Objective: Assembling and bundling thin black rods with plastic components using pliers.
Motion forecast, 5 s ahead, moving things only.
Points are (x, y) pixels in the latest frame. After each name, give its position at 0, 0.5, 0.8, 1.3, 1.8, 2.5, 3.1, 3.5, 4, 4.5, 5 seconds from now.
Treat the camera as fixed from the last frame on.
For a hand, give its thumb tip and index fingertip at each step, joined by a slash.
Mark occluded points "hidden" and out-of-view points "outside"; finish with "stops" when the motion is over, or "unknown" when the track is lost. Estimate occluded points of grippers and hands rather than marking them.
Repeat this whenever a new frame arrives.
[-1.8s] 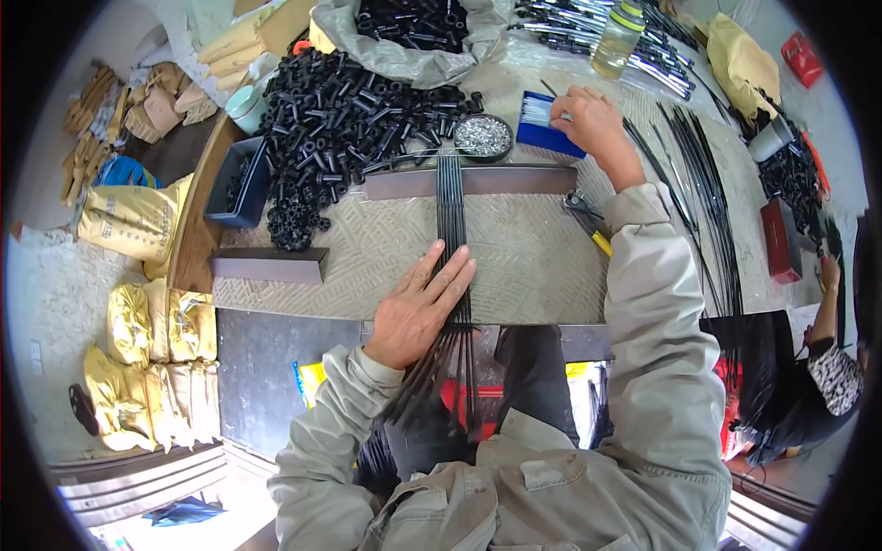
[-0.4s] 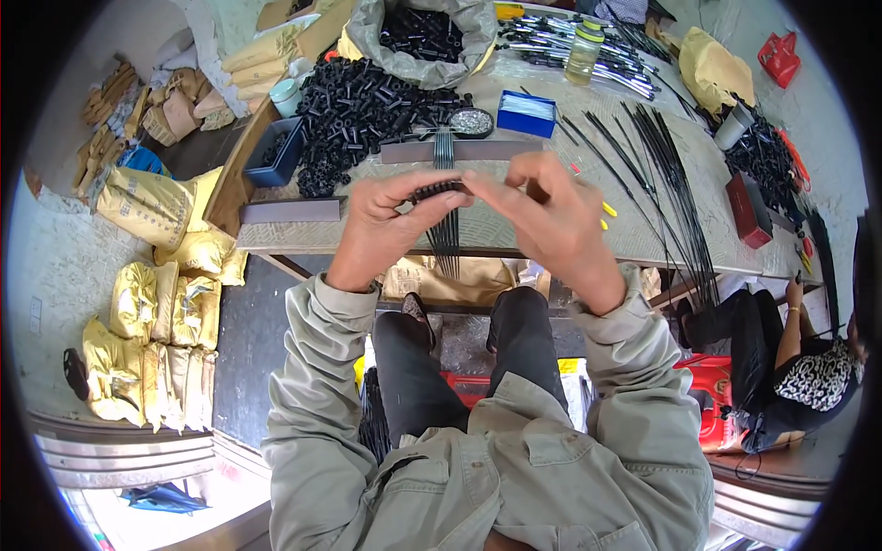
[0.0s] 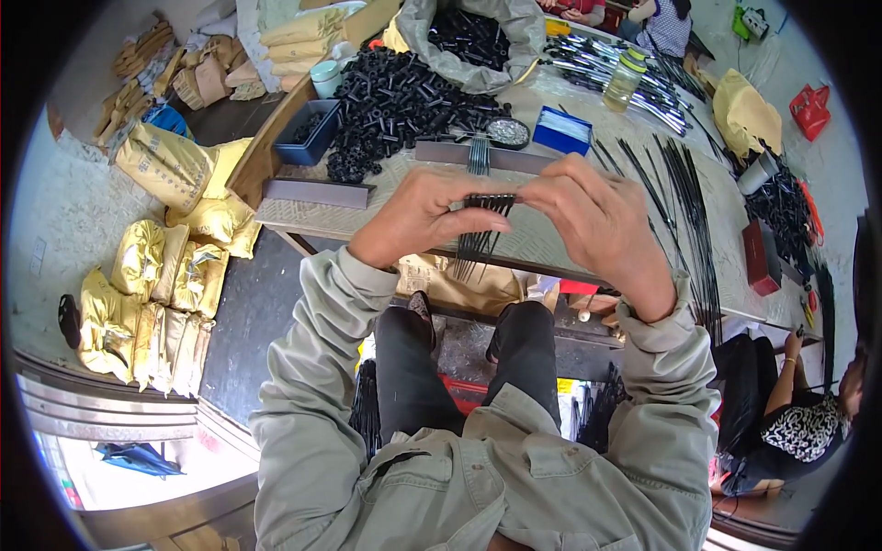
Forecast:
bundle of thin black rods: (481, 220) (465, 221) (468, 238) (584, 398) (455, 321) (451, 363) (458, 335) (456, 333) (458, 364) (481, 399) (484, 402)
short black plastic notched cap: hidden hidden hidden hidden hidden hidden hidden hidden (465, 203) (497, 297) (485, 307)
long black plastic sleeve: hidden hidden hidden hidden hidden hidden hidden (452, 113) (495, 185) (526, 269) (509, 272)
thin silver wire: (517, 194) hidden hidden hidden hidden (449, 353) (459, 293) (463, 289) (473, 293) (496, 320) (495, 332)
left hand: (501, 231)/(508, 193) (483, 249)/(487, 195) (482, 271)/(498, 213) (513, 348)/(494, 319) (447, 347)/(453, 322) (458, 357)/(481, 361) (464, 298)/(481, 310) (465, 293)/(486, 304) (473, 303)/(488, 313) (473, 325)/(493, 329) (479, 352)/(479, 336)
right hand: (544, 210)/(525, 189) (497, 211)/(477, 187) (482, 224)/(472, 205) (597, 509)/(597, 495) (474, 416)/(468, 404) (462, 408)/(446, 393) (441, 122)/(434, 120) (452, 124)/(455, 114) (477, 205)/(480, 194) (500, 286)/(492, 272) (486, 288)/(482, 283)

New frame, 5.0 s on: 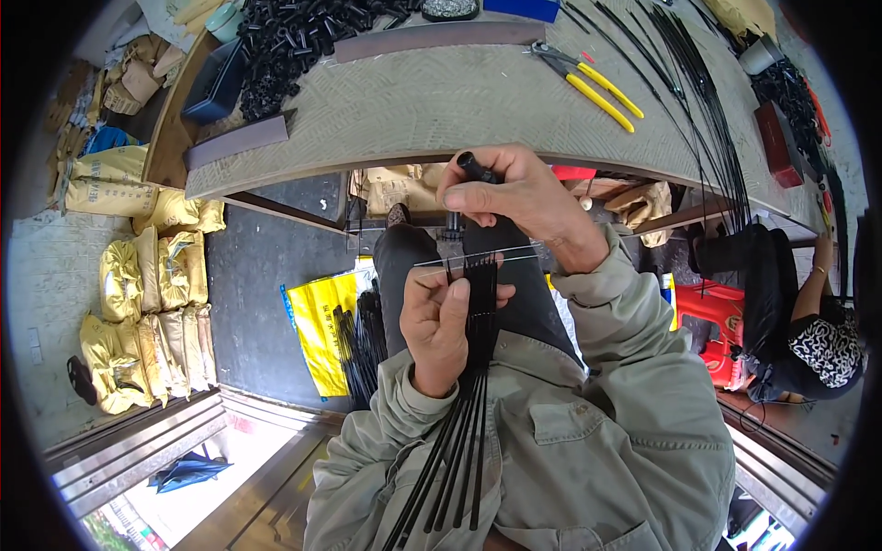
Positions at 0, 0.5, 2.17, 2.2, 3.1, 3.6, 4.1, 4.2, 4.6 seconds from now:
bundle of thin black rods: (477, 351) (487, 365) (470, 344) (469, 343) (472, 360) (470, 366) (466, 372) (467, 374) (459, 365)
short black plastic notched cap: (452, 225) (451, 247) (420, 260) (420, 259) (410, 274) (393, 270) (394, 284) (395, 283) (438, 254)
long black plastic sleeve: (477, 169) (457, 192) (528, 249) (531, 248) (484, 292) (475, 294) (472, 296) (473, 295) (547, 194)
thin silver wire: (475, 255) (492, 276) (446, 247) (445, 246) (441, 267) (434, 276) (423, 285) (424, 285) (453, 268)
left hand: (458, 285)/(455, 263) (469, 301)/(450, 258) (435, 277)/(413, 251) (436, 276)/(414, 251) (415, 294)/(396, 275) (385, 296)/(394, 272) (399, 315)/(399, 282) (402, 314)/(400, 279) (431, 282)/(437, 252)
right hand: (448, 199)/(441, 192) (424, 232)/(447, 217) (482, 243)/(465, 230) (480, 241)/(463, 228) (432, 303)/(434, 283) (433, 309)/(435, 297) (432, 314)/(435, 301) (431, 315)/(430, 297) (574, 153)/(528, 140)

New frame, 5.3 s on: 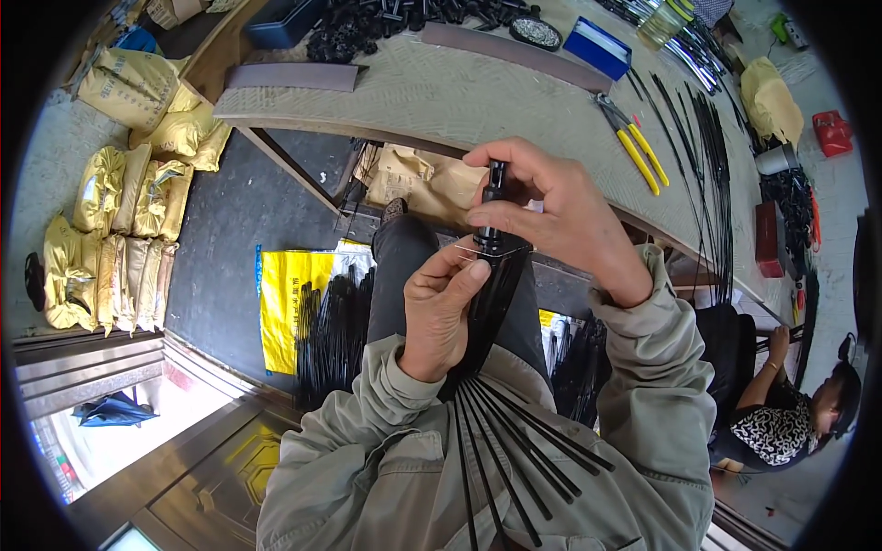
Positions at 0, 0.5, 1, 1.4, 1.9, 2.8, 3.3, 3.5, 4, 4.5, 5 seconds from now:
bundle of thin black rods: (475, 355) (476, 358) (476, 361) (491, 365) (493, 372) (487, 365) (490, 365) (483, 367) (484, 367) (427, 265) (350, 286)
long black plastic sleeve: (493, 200) (483, 207) (466, 213) (458, 225) (443, 231) (408, 229) (400, 226) (389, 226) (388, 230) (464, 217) (353, 233)
thin silver wire: (491, 256) (471, 256) (483, 253) (481, 261) (476, 269) (451, 265) (442, 258) (433, 263) (432, 258) (496, 260) (394, 265)
left hand: (475, 266)/(479, 239) (474, 261)/(470, 233) (460, 266)/(464, 235) (455, 279)/(454, 242) (448, 294)/(435, 261) (410, 280)/(426, 249) (409, 275)/(419, 235) (397, 277)/(402, 236) (402, 280)/(407, 234) (417, 282)/(430, 215) (370, 273)/(355, 245)
right hand: (478, 222)/(475, 168) (461, 213)/(475, 165) (484, 239)/(534, 144) (472, 280)/(514, 216) (458, 296)/(510, 221) (450, 293)/(447, 280) (451, 286)/(443, 275) (435, 295)/(435, 282) (436, 293)/(430, 288) (455, 276)/(466, 268) (396, 288)/(398, 274)

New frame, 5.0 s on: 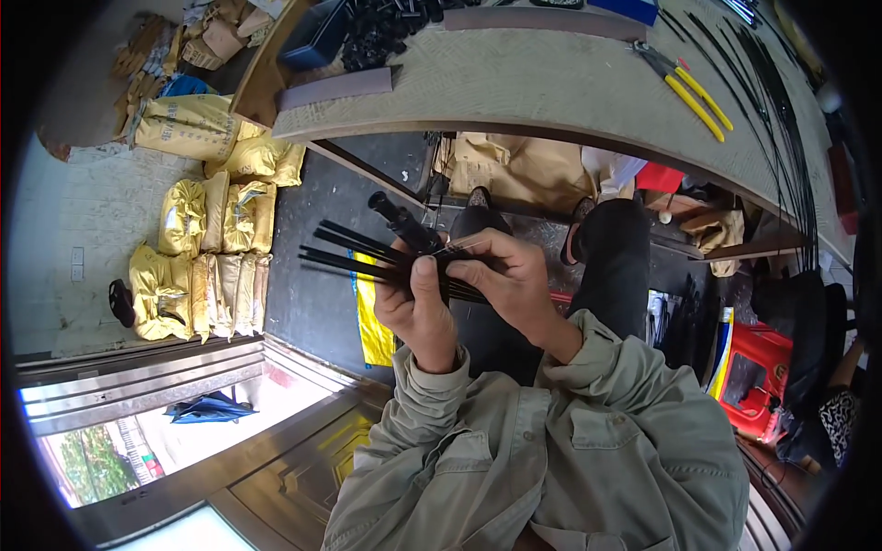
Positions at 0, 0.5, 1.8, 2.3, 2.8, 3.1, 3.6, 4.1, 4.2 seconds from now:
bundle of thin black rods: (407, 273) (394, 281) (399, 295) (398, 293) (397, 297) (397, 307) (423, 317) (486, 251) (493, 256)
long black plastic sleeve: (404, 223) (381, 238) (388, 260) (388, 266) (389, 280) (390, 294) (431, 309) (498, 247) (510, 254)
thin silver wire: (448, 249) (431, 261) (434, 274) (436, 283) (440, 287) (449, 293) (477, 306) (527, 266) (537, 273)
left hand: (423, 259)/(409, 235) (398, 275)/(394, 249) (400, 296)/(409, 259) (391, 292)/(421, 262) (399, 297)/(427, 266) (405, 317)/(437, 280) (503, 313)/(474, 282) (532, 266)/(527, 253) (535, 274)/(531, 260)
right hand: (451, 272)/(454, 258) (437, 277)/(445, 265) (441, 293)/(452, 285) (442, 297)/(448, 279) (445, 297)/(458, 286) (445, 310)/(458, 275) (473, 310)/(445, 257) (683, 106)/(699, 102) (683, 100)/(698, 95)

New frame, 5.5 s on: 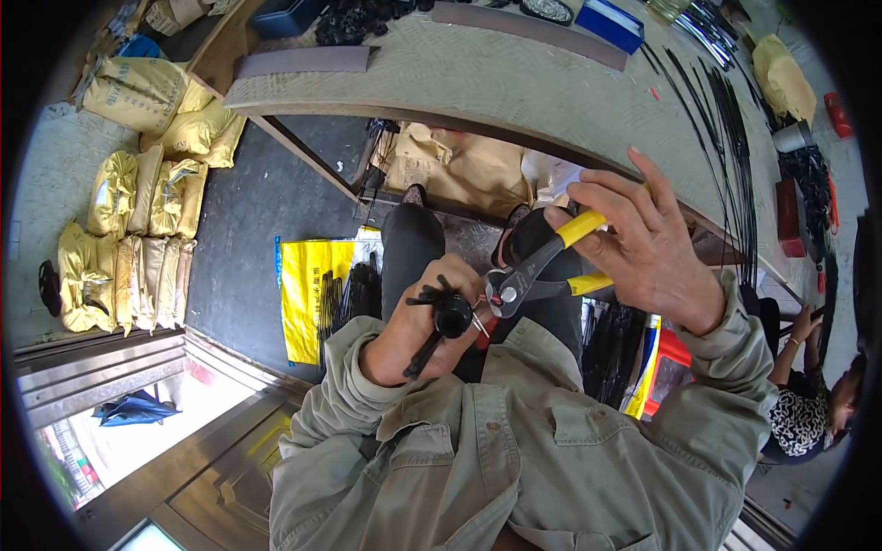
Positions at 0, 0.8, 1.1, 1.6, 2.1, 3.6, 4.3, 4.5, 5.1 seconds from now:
bundle of thin black rods: (438, 320) (439, 305) (438, 292) (465, 318) (448, 347) (438, 304) (356, 308) (355, 310) (362, 281)
yellow-handled pliers: (554, 264) (576, 238) (560, 276) (562, 307) (556, 338) (538, 285) (546, 233) (553, 243) (556, 246)
long black plastic sleeve: (452, 317) (452, 299) (450, 288) (481, 304) (467, 339) (454, 293) (374, 307) (372, 310) (382, 277)
thin silver wire: (480, 314) (486, 288) (477, 287) hidden hidden hidden (431, 292) (429, 292) (439, 269)
left hand: (477, 315)/(473, 296) (485, 296)/(486, 278) (473, 290)/(465, 271) (480, 312)/(481, 246) (496, 373)/(502, 295) (505, 331)/(491, 262) (455, 302)/(406, 204) (453, 295)/(391, 194) (441, 273)/(395, 179)
right hand: (589, 245)/(565, 224) (578, 207)/(576, 199) (564, 252)/(572, 263) (594, 303)/(587, 280) (584, 326)/(589, 276) (563, 296)/(551, 273) (532, 222)/(514, 190) (525, 233)/(501, 202) (530, 261)/(529, 225)

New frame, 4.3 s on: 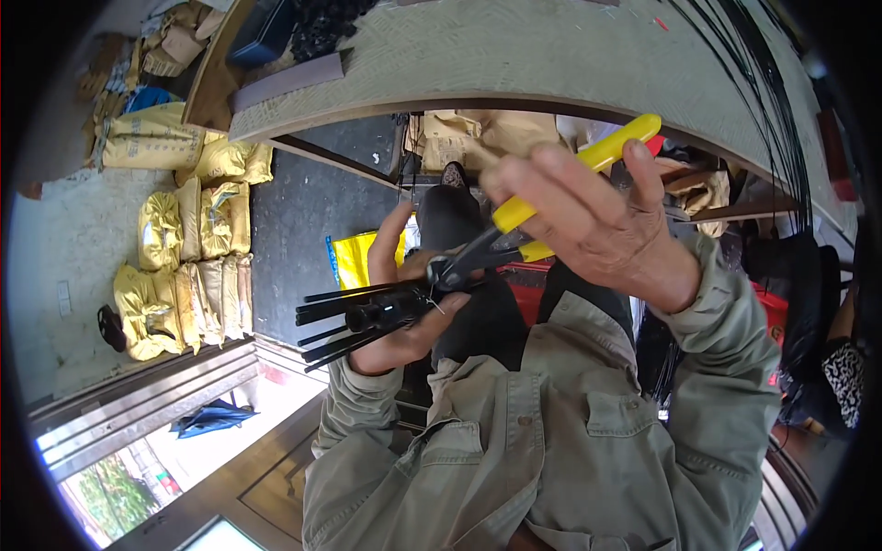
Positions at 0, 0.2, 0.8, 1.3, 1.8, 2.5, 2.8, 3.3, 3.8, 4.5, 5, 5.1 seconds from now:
bundle of thin black rods: (365, 317) (362, 320) (367, 290) (376, 322) (392, 349) (375, 306) (373, 287) (351, 221) (339, 257) (370, 222) (387, 214) (388, 214)
yellow-handled pliers: (513, 231) (506, 246) (525, 246) (529, 291) (557, 326) (521, 269) (548, 280) (473, 274) (506, 238) outside outside outside
long black plastic sleeve: (383, 313) (379, 318) (387, 282) (406, 314) (423, 337) (408, 286) (423, 264) (383, 197) (359, 227) (373, 198) (394, 192) (393, 191)
thin silver wire: (433, 293) (428, 295) (442, 267) (457, 296) (454, 288) (449, 278) hidden hidden hidden hidden hidden hidden
left hand: (468, 297)/(400, 205) (463, 291)/(380, 200) (454, 266)/(381, 184) (474, 302)/(431, 208) (464, 360)/(477, 277) (426, 308)/(450, 239) (390, 289)/(465, 227) (335, 237)/(442, 220) (318, 268)/(405, 225) (357, 209)/(410, 184) (384, 199)/(428, 184) (381, 200)/(426, 185)
right hand: (535, 202)/(499, 174) (529, 216)/(484, 191) (545, 243)/(532, 206) (559, 301)/(538, 276) (582, 342)/(554, 293) (564, 275)/(549, 249) (591, 314)/(580, 302) (489, 319)/(489, 314) (527, 269)/(523, 243) (522, 10)/(530, 1) outside outside

